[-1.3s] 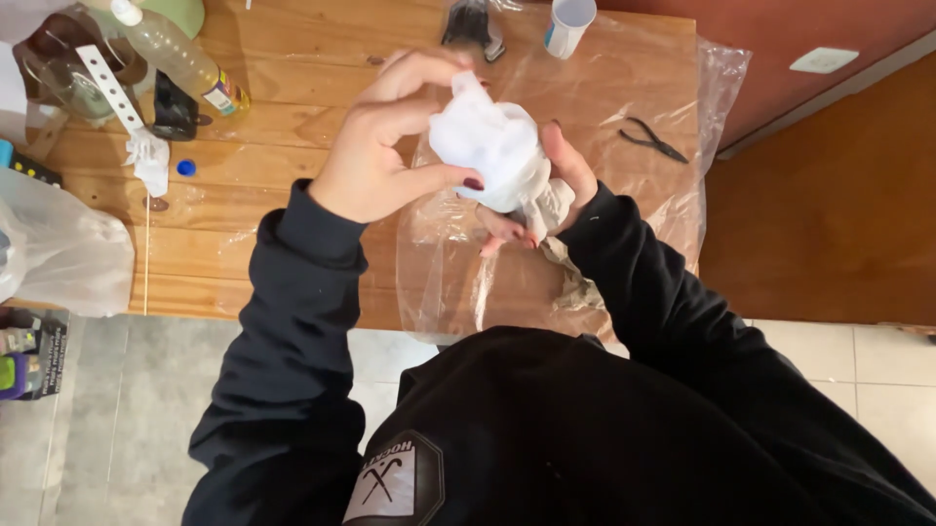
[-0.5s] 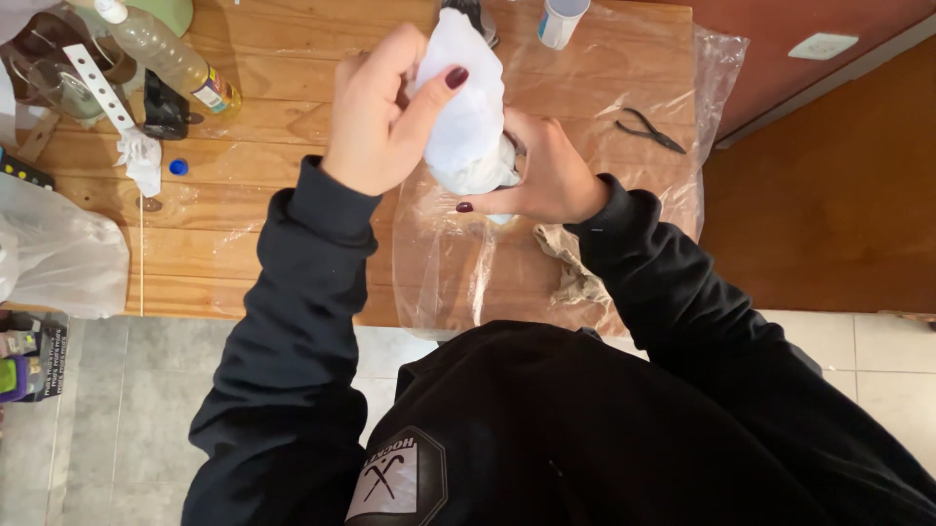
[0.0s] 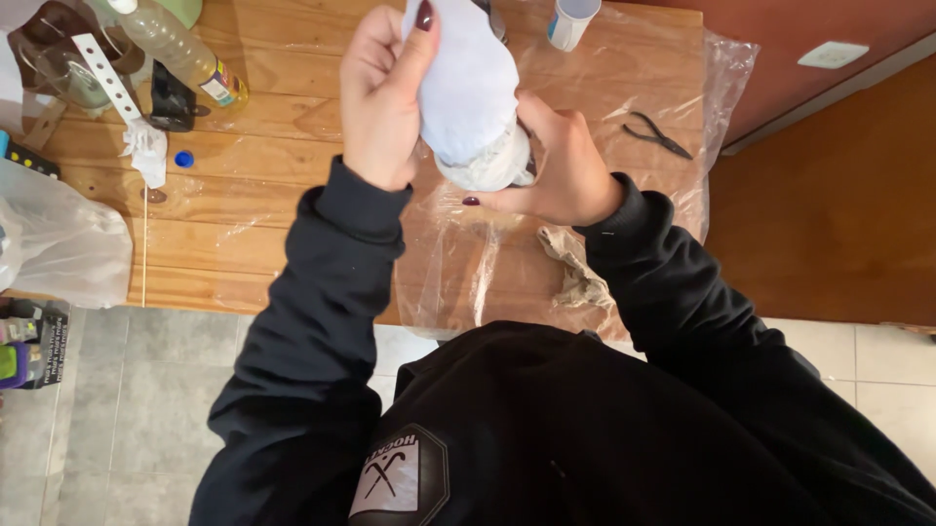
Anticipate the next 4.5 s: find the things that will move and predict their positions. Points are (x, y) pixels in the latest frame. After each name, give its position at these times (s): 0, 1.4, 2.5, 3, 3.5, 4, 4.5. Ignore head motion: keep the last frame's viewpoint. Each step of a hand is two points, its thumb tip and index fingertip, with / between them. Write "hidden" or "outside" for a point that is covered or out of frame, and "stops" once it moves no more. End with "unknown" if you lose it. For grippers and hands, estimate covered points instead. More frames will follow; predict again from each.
white flexible silicone mold: (468, 88) (416, 116) (445, 90) (461, 145) (447, 196) (464, 259) (434, 223)
white plaster figurine pot: (497, 165) (485, 167) (509, 167) (504, 184) (517, 202) (533, 203) (525, 206)
left hand: (426, 19)/(426, 50) (400, 73)/(431, 90) (489, 159)/(469, 87) (450, 162)/(466, 108) (495, 270)/(482, 144) (516, 264)/(470, 234) (483, 209)/(465, 187)
right hand: (474, 201)/(487, 106) (460, 175)/(490, 110) (472, 211)/(492, 114) (487, 230)/(488, 137) (525, 250)/(478, 179) (551, 256)/(497, 187) (530, 265)/(485, 174)

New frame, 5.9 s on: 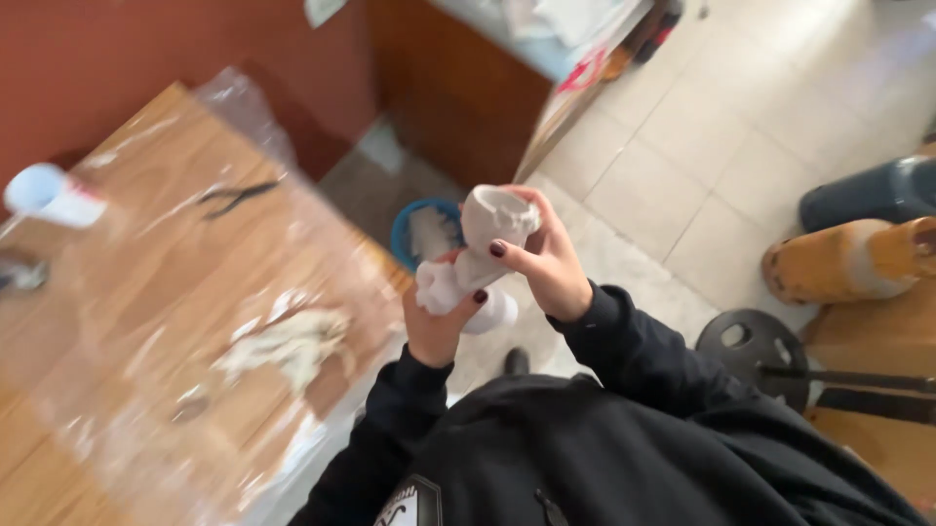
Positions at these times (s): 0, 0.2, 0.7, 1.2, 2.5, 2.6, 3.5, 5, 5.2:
white flexible silicone mold: (456, 297) (525, 239) (499, 121) (484, 98) (519, 109) (525, 119) (506, 215) outside outside
white plaster figurine pot: (493, 234) (592, 167) outside outside outside outside hidden hidden hidden
left hand: (481, 293)/(462, 248) (548, 233)/(533, 195) (512, 115)/(501, 101) (495, 87)/(480, 81) (524, 97)/(510, 90) (533, 108)/(517, 102) (515, 199)/(472, 194) (35, 418)/(19, 409) (46, 408)/(38, 407)
right hand: (492, 251)/(499, 191) (599, 175)/(584, 129) outside outside outside outside (547, 123)/(529, 129) (39, 370)/(24, 347) (59, 367)/(47, 341)

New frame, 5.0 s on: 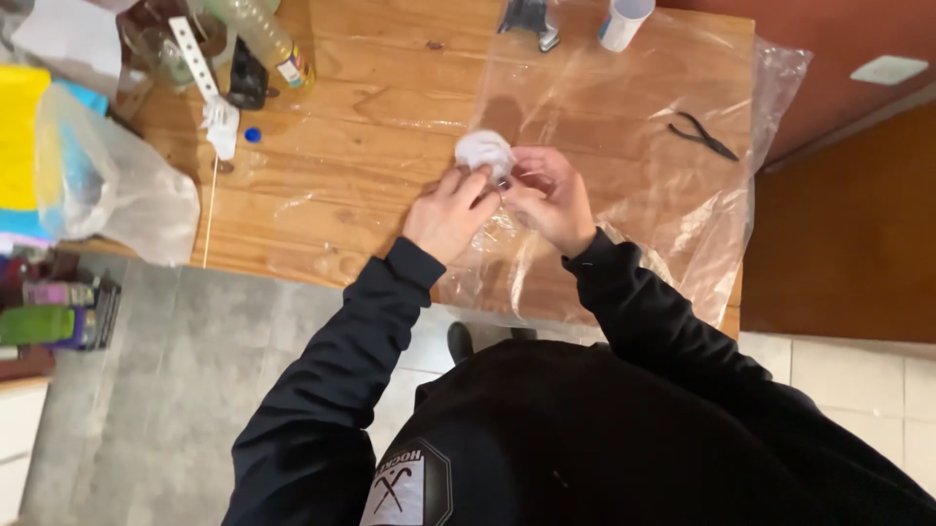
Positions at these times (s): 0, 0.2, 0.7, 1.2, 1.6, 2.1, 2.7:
white flexible silicone mold: (484, 156) (492, 130) (512, 155) (507, 194) (490, 205) (528, 223) (569, 237)
left hand: (481, 204)/(488, 193) (489, 204)/(490, 201) (488, 196)/(464, 183) (486, 207)/(491, 197) (460, 183)/(470, 182) (499, 222)/(506, 211) (547, 256)/(560, 221)
right hand: (510, 182)/(514, 157) (505, 184)/(514, 161) (530, 196)/(524, 182) (537, 179)/(528, 179) (520, 206)/(509, 209) (553, 190)/(543, 202) (599, 212)/(607, 223)

